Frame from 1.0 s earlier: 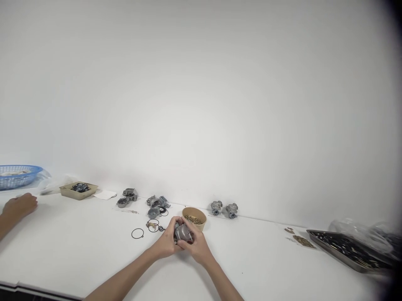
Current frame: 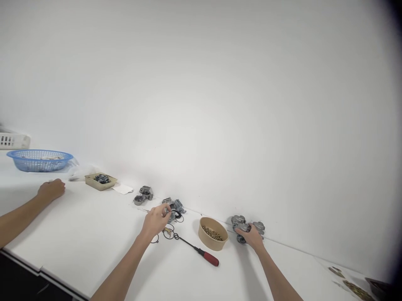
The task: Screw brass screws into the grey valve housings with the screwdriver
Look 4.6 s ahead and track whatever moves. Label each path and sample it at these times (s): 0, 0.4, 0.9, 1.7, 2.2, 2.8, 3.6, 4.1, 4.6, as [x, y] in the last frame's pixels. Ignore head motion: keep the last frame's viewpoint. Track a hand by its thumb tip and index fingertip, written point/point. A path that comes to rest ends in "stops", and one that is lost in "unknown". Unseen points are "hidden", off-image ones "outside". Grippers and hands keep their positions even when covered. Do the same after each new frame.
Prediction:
red-handled screwdriver: [200, 251] [200, 251] [200, 251] [200, 251] [200, 251] [212, 253] [209, 254] stops
grey valve housing: [243, 231] [245, 232] [250, 235] stops
small brass part: [167, 231] [167, 231] [171, 228] [193, 240] [189, 235] [185, 231] [185, 235] stops
left hand: [169, 214]/[171, 214] [164, 219]/[165, 220] [172, 229]/[169, 226] [198, 243]/[193, 239] unknown
right hand: [239, 228]/[247, 224] [240, 227]/[251, 224] [206, 231]/[203, 225] [199, 246]/[197, 250] [205, 247]/[202, 246] [214, 256]/[210, 254] [210, 258]/[206, 255] [210, 254]/[206, 255] [209, 249]/[204, 249]

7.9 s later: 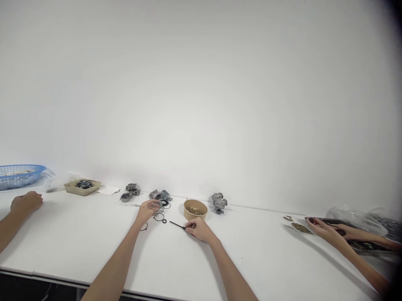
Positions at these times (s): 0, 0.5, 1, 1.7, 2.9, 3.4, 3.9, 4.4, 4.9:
left hand: [158, 209]/[159, 203] [158, 208]/[158, 203] [159, 208]/[158, 205] [159, 209]/[158, 206] [154, 216]/[159, 204] [157, 215]/[159, 207] [156, 217]/[157, 208] [156, 215]/[156, 211] [155, 216]/[158, 212]

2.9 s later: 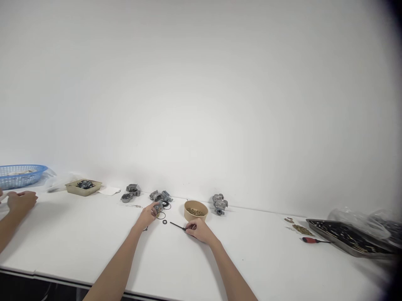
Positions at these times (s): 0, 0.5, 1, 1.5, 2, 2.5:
left hand: [155, 217]/[160, 205] [158, 216]/[160, 208] [156, 217]/[157, 209] [156, 216]/[156, 211] [155, 217]/[159, 212] [165, 210]/[164, 208]

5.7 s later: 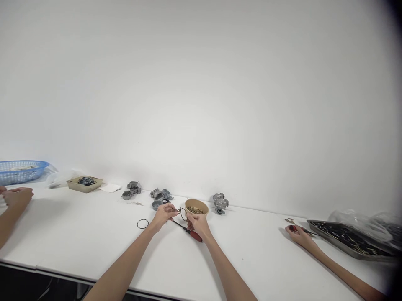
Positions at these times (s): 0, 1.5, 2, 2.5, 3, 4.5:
left hand: [180, 212]/[176, 211] [183, 214]/[178, 212] [182, 223]/[183, 214] [182, 215]/[179, 212] [181, 211]/[176, 210] [180, 210]/[179, 213]
right hand: [187, 216]/[188, 222] [181, 224]/[181, 225] [180, 223]/[183, 218] [182, 219]/[184, 215] [181, 222]/[184, 215] [187, 214]/[188, 211]

